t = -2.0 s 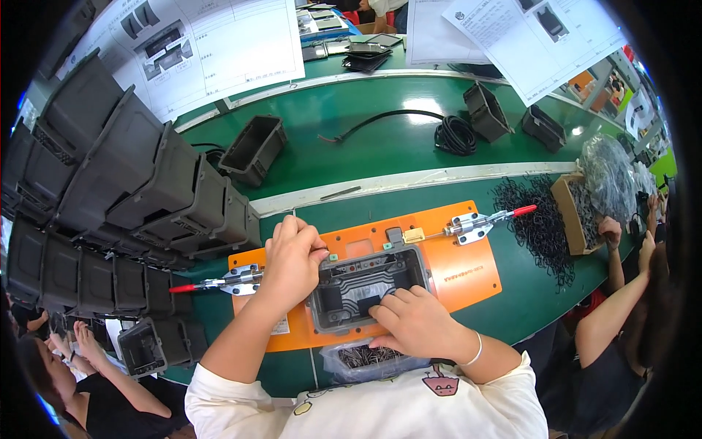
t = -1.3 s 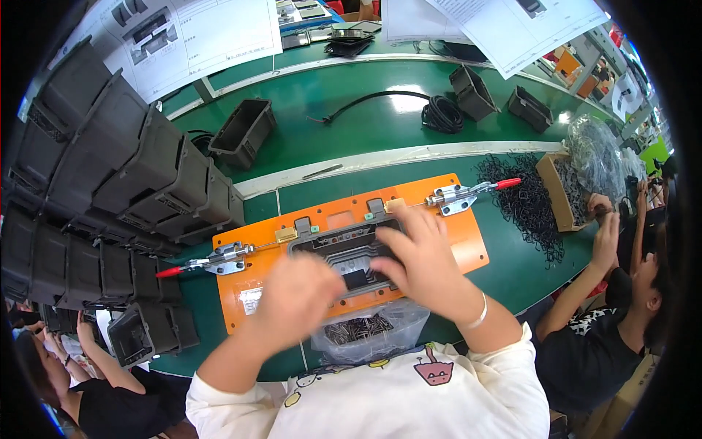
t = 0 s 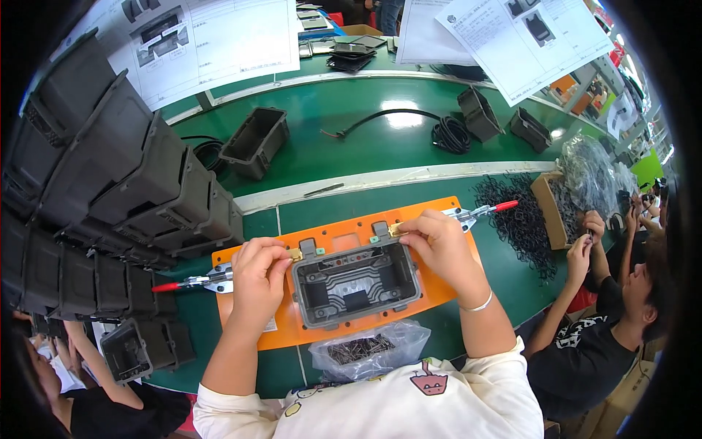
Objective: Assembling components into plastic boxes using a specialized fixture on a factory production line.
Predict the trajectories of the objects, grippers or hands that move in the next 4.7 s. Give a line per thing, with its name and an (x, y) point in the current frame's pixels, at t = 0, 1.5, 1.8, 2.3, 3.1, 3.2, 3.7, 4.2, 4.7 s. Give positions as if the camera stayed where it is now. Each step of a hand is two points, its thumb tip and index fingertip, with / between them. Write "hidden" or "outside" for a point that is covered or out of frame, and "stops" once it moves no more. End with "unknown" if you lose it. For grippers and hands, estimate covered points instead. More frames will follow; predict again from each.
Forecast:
red-handled toggle clamp: (192, 283) (192, 283) (192, 283) (186, 281) (211, 274) (188, 281) (196, 283) stops
left hand: (284, 263)/(283, 258) (265, 272)/(259, 265) (165, 295)/(169, 289) (126, 270)/(138, 269) (195, 252)/(191, 253) (131, 277)/(111, 282) (373, 257)/(356, 212) (374, 263)/(359, 216) (320, 296)/(290, 287)
right hand: (406, 238)/(404, 226) (408, 238)/(407, 213) (313, 256)/(311, 234) (315, 260)/(318, 242) (312, 251)/(322, 239) (320, 223)/(327, 202) (531, 197)/(510, 202) (412, 216)/(411, 184) (408, 274)/(425, 265)

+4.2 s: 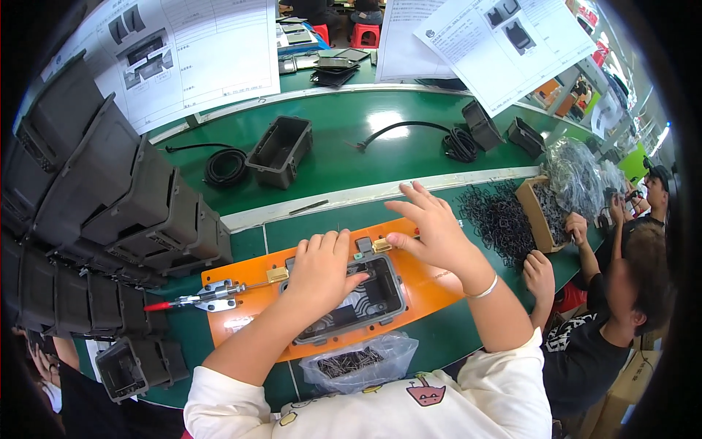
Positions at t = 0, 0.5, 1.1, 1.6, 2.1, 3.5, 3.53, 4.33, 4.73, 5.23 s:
gray plastic box: (351, 296) (342, 298) (339, 298) (353, 299) (352, 298) (351, 320) (350, 320) (400, 192) (393, 125) (409, 124)
gray plastic box: (281, 150) (281, 150) (281, 150) (281, 150) (281, 150) (281, 150) (281, 150) (281, 150) (281, 150) (321, 145)
small gray latch clip: (294, 265) (294, 265) (294, 265) (294, 265) (294, 265) (292, 315) (291, 315) (344, 160) hidden hidden
left hand: (362, 278)/(345, 232) (310, 312)/(280, 304) (293, 308)/(274, 306) (372, 266)/(357, 252) (370, 264)/(356, 252) (314, 373)/(276, 383) (312, 373)/(274, 383) (315, 288)/(300, 281) (324, 292)/(305, 284) (319, 288)/(301, 276)
right hand: (397, 230)/(396, 199) (396, 288)/(412, 278) (393, 278)/(417, 279) (516, 187)/(505, 205) (394, 215)/(416, 228) (398, 296)/(426, 283) (399, 295)/(427, 283) (446, 188)/(458, 180) (397, 163)/(407, 156) (329, 175)/(327, 169)

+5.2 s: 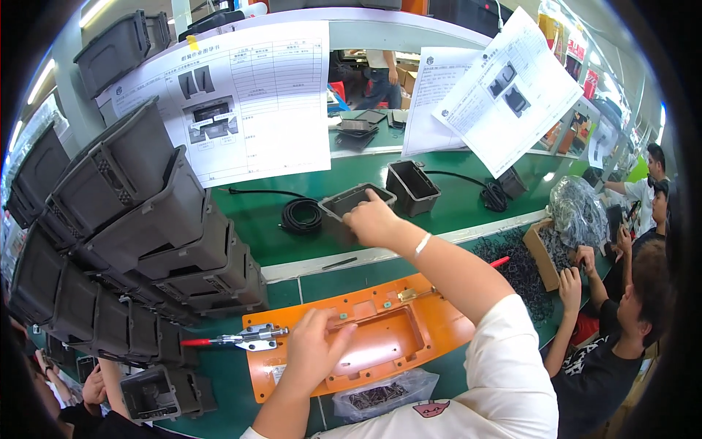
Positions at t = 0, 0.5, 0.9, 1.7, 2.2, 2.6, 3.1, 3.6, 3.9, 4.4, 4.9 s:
gray plastic box: (353, 209) (373, 335) (370, 337) (370, 337) (370, 337) (378, 335) stops
small gray latch clip: (491, 311) (491, 311) (463, 327) (385, 361) (388, 363) (402, 285) (393, 294) stops
left hand: (351, 331)/(335, 321) (301, 321)/(299, 322) (303, 322)/(301, 325) (381, 363)/(386, 350) (381, 366)/(384, 352) (385, 355)/(375, 329) (385, 358)/(375, 333) stops
right hand: (356, 233)/(354, 228) (341, 387)/(339, 369) (483, 304)/(497, 298) (391, 381)/(381, 371) (390, 359)/(384, 348) (405, 289)/(411, 284) (394, 293)/(396, 287) (392, 294)/(396, 288) (389, 294)/(395, 288) stops

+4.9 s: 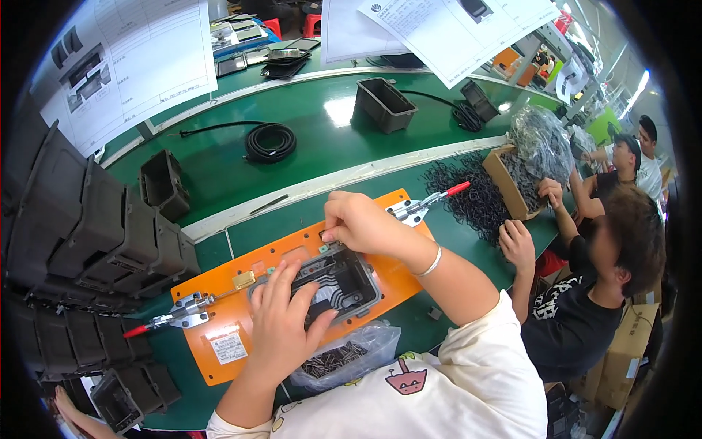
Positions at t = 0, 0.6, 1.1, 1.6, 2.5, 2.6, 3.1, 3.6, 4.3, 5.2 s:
small gray latch clip: (434, 314) (434, 314) (419, 322) (262, 264) stops
left hand: (330, 316)/(313, 288) (327, 316)/(312, 289) (329, 326)/(310, 295) (358, 340)/(335, 295) (330, 377)/(331, 368) (328, 375)/(329, 366) (317, 381)/(324, 365) (229, 292)/(228, 283) (146, 338)/(138, 331) (113, 301)/(115, 304)
right hand: (326, 238)/(336, 229) (442, 295)/(449, 281) (420, 324)/(426, 316) (265, 266)/(259, 256) (366, 364)/(367, 357) (362, 362)/(362, 356) (356, 292)/(346, 289) (362, 241)/(352, 226) (269, 275)/(265, 257) (264, 276)/(268, 256)

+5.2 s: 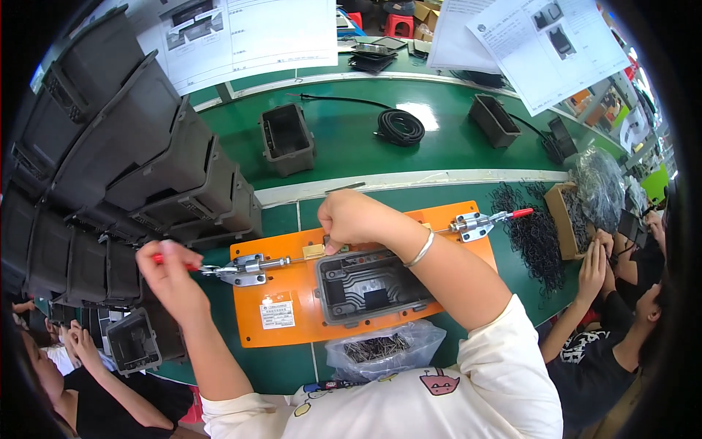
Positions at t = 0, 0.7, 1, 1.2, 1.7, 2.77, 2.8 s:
gray plastic box: (373, 283) (388, 279) (383, 281) (384, 279) (386, 279) (391, 281) (392, 281)
left hand: (168, 242)/(168, 245) (326, 261)/(311, 242) (398, 249)/(387, 233) (393, 247)/(381, 233) (387, 245)/(376, 235) (399, 253)/(383, 234) (399, 255)/(381, 233)
right hand: (329, 253)/(339, 234) (533, 200)/(546, 203) (546, 188)/(532, 198) (535, 159)/(525, 175) (527, 164)/(529, 182) (528, 164)/(529, 179) (543, 164)/(543, 174)

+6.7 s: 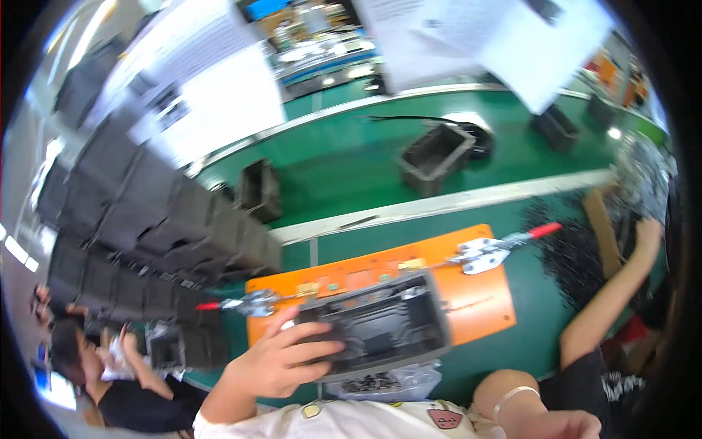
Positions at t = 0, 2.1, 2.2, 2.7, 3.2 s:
gray plastic box: (371, 326) (371, 311) stops
left hand: (311, 370)/(322, 367) (305, 367)/(294, 328) (303, 368)/(290, 328) (305, 367)/(294, 328) (310, 366)/(297, 330)

